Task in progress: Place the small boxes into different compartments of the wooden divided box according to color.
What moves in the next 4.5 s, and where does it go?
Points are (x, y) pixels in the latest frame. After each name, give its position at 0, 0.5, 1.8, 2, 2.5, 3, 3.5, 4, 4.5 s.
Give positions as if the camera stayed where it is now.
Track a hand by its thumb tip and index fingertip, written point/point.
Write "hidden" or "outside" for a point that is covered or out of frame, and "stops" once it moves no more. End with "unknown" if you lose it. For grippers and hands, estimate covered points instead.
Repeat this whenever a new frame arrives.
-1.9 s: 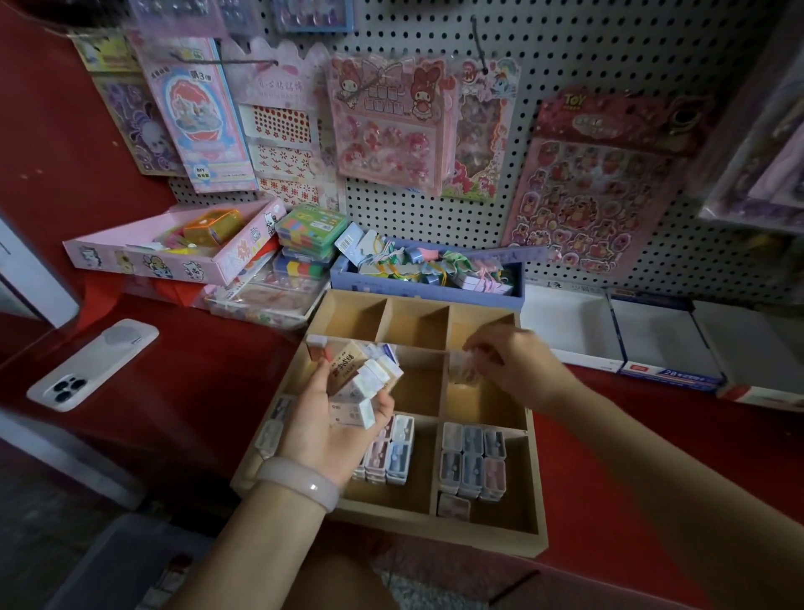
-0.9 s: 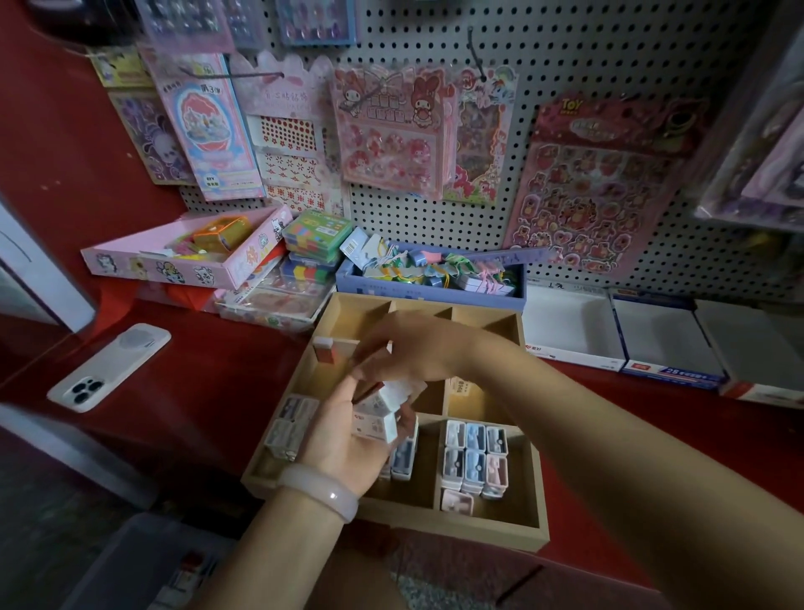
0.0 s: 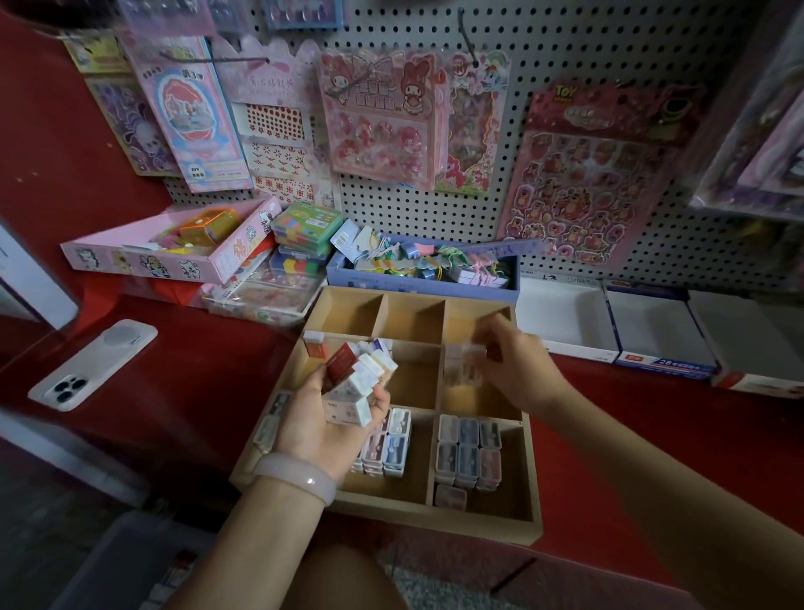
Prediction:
handful of small eraser boxes: (358, 381) (350, 378) (241, 387) (225, 388) (269, 401) (294, 395) (354, 342) (363, 348) (364, 354)
cream eraser box: (471, 362) (454, 363) (452, 376) stops
red and white eraser box: (342, 362) (334, 358) (308, 341) stops
blue and white eraser box: (379, 346) (374, 343) (254, 350) (239, 351) (299, 339) (361, 326) (465, 294) (456, 305) (455, 305)
left hand: (341, 357)/(373, 352) (331, 349)/(363, 348) (231, 371)/(250, 357) (220, 370)/(234, 358) (252, 372)/(287, 361) (281, 359)/(303, 352) (341, 315)/(362, 314) (350, 321)/(370, 320) (354, 326)/(369, 327)
right hand: (469, 350)/(471, 339) (446, 377)/(456, 360) (299, 334)/(316, 330) (306, 340)/(314, 330) (255, 341)/(269, 353) (351, 322)/(350, 307) (472, 292)/(468, 286) (467, 300)/(465, 292) (452, 287)/(456, 278)

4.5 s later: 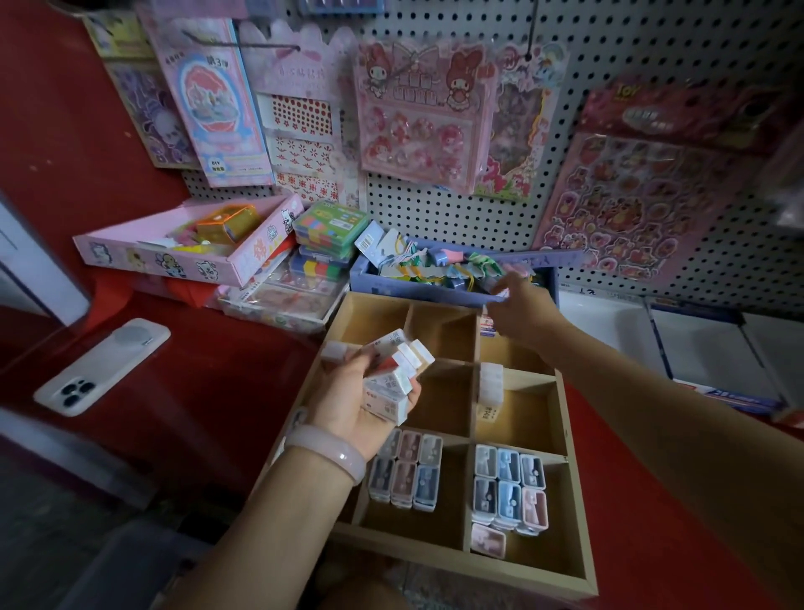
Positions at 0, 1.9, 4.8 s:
handful of small eraser boxes: (394, 374) (289, 386) (294, 413)
white eraser box: (411, 366) (411, 366) (350, 329)
cream eraser box: hidden (313, 364) (322, 387)
left hand: (385, 342)/(401, 343) (285, 351)/(297, 354) (279, 379)/(311, 376)
right hand: (488, 301)/(491, 290) (426, 306)/(431, 291) (348, 314)/(352, 309)

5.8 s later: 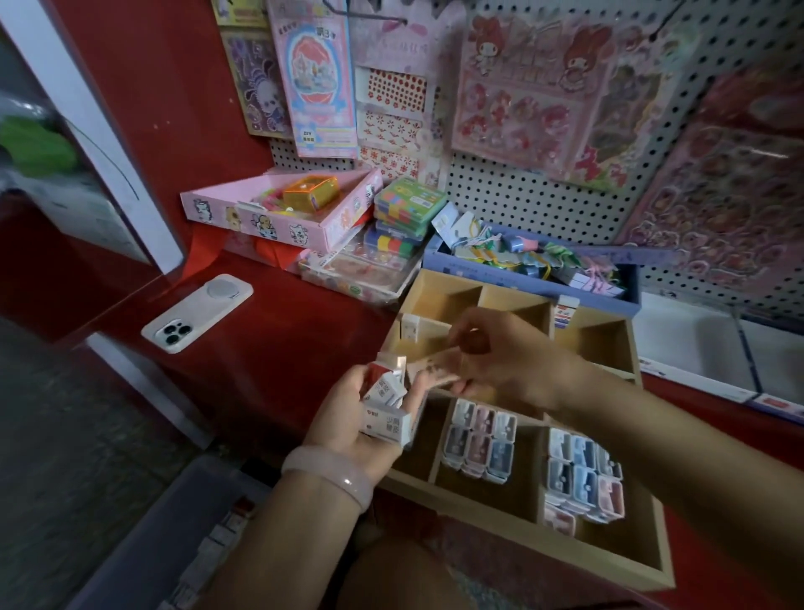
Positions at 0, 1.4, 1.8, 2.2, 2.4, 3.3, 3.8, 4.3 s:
handful of small eraser boxes: (387, 399) (506, 426) (503, 436) (495, 423) (486, 425) (482, 446) (435, 437) (405, 429)
cream eraser box: (436, 369) hidden (582, 399) (582, 399) (582, 399) hidden hidden hidden
cream eraser box: (392, 363) (528, 392) (612, 339) (603, 387) (599, 381) hidden hidden (567, 397)
red and white eraser box: hidden (503, 391) (514, 398) (510, 389) (505, 388) (512, 403) (514, 372) (476, 362)
white eraser box: hidden hidden hidden hidden hidden (487, 429) (441, 415) (410, 408)
left hand: (390, 359)/(414, 354) (521, 382)/(530, 390) (532, 382)/(538, 397) (517, 387)/(521, 391) (506, 382)/(522, 388) (509, 396)/(517, 399) (450, 374)/(459, 385) (412, 382)/(429, 386)
right hand: (434, 358)/(444, 352) (541, 355)/(526, 366) (623, 341)/(609, 346) (606, 387)/(610, 373) (600, 376)/(593, 353) (544, 359)/(538, 370) (508, 369)/(515, 351) (481, 365)/(481, 336)

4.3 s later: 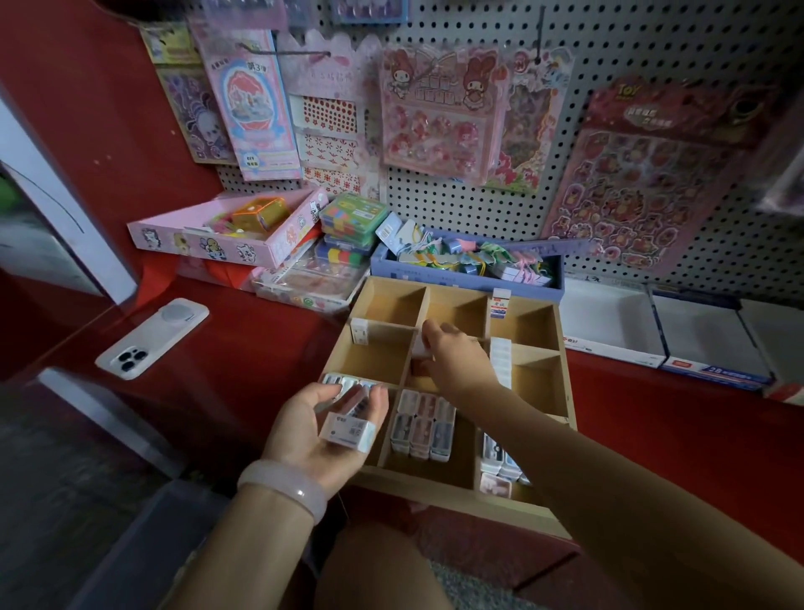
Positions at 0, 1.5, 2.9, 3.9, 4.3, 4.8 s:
white eraser box: (352, 400) (418, 352) (344, 326) hidden hidden hidden
white eraser box: hidden (387, 408) (310, 387) (352, 332) (351, 342) hidden
left hand: (351, 376)/(372, 380) (400, 363)/(419, 376) (296, 356)/(325, 371) (232, 399)/(257, 396) (173, 439)/(201, 435) outside
right hand: (424, 358)/(423, 332) (411, 341)/(422, 329) (299, 394)/(290, 369) (349, 336)/(357, 320) (346, 312)/(349, 308) (69, 595)/(86, 586)

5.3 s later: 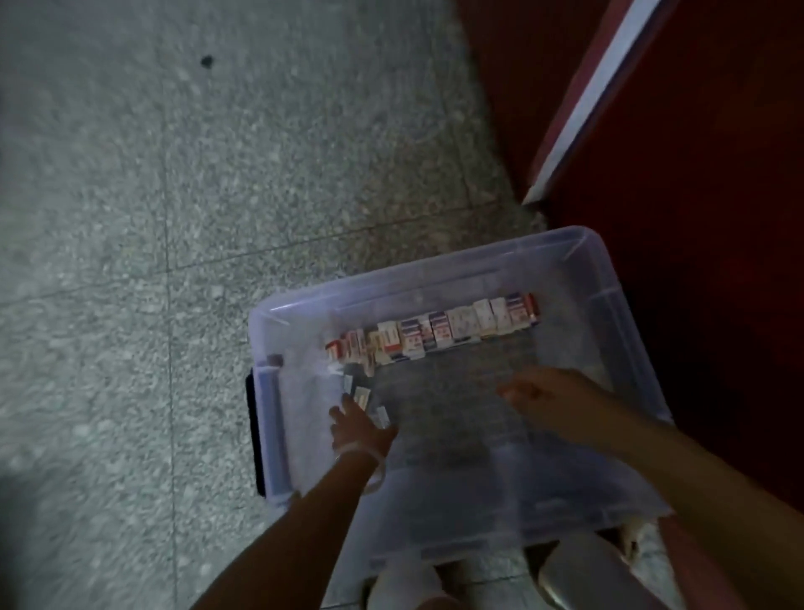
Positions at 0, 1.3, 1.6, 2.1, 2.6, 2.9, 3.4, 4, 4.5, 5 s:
handful of assorted eraser boxes: (352, 352) (352, 350) (352, 345) (356, 329) (363, 322) (365, 321) (361, 317) (363, 351) (481, 343) hidden
white eraser box: hidden hidden hidden hidden hidden hidden hidden (326, 333) (414, 255) hidden
left hand: (396, 421)/(346, 397) (360, 351)/(327, 372) (319, 328)/(355, 323) (344, 299)/(360, 313) (357, 290)/(356, 309) (355, 295)/(362, 303) (361, 295)/(351, 310) (352, 334)/(350, 336) (504, 289)/(483, 269) unknown
right hand: (506, 392)/(494, 386) (513, 394)/(508, 401) (515, 398)/(503, 403) (501, 424)/(491, 417) (504, 421)/(498, 406) (503, 416)/(498, 404) (500, 419)/(494, 412) (508, 405)/(499, 396) (661, 311)/(608, 299) unknown

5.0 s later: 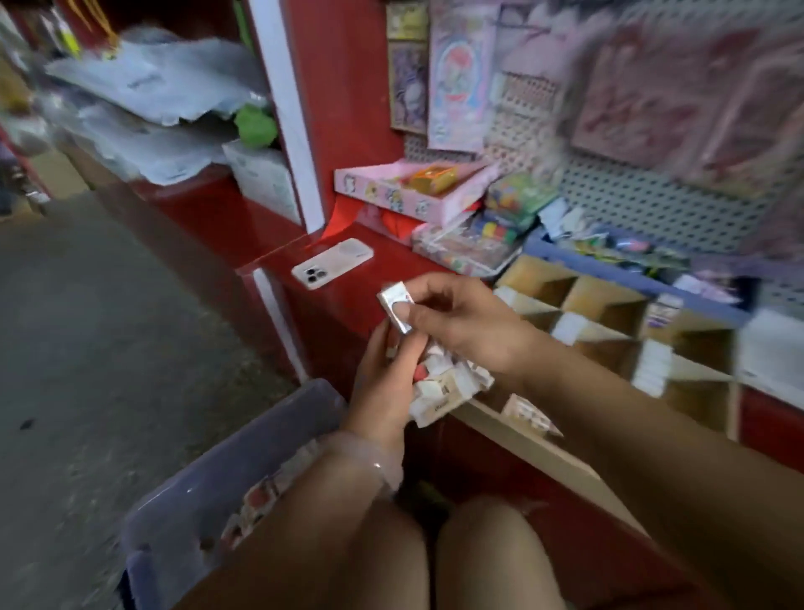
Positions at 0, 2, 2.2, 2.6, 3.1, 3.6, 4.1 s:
handful of assorted eraser boxes: (442, 381) (485, 311) (492, 315) (489, 314) (502, 297) (497, 303) (511, 306)
small white sleeved eraser box: hidden (475, 260) (483, 267) (480, 270) (574, 325) (557, 345) (568, 342)
left hand: (434, 320)/(430, 304) (473, 256)/(485, 267) (481, 252)/(490, 274) (457, 257)/(498, 285) (466, 256)/(516, 271) (457, 263)/(514, 275) (519, 266)/(518, 271)
right hand: (396, 310)/(392, 311) (475, 255)/(464, 244) (488, 264)/(473, 259) (484, 263)/(472, 258) (573, 333)/(581, 323) (560, 348)/(566, 348) (578, 266)/(567, 266)

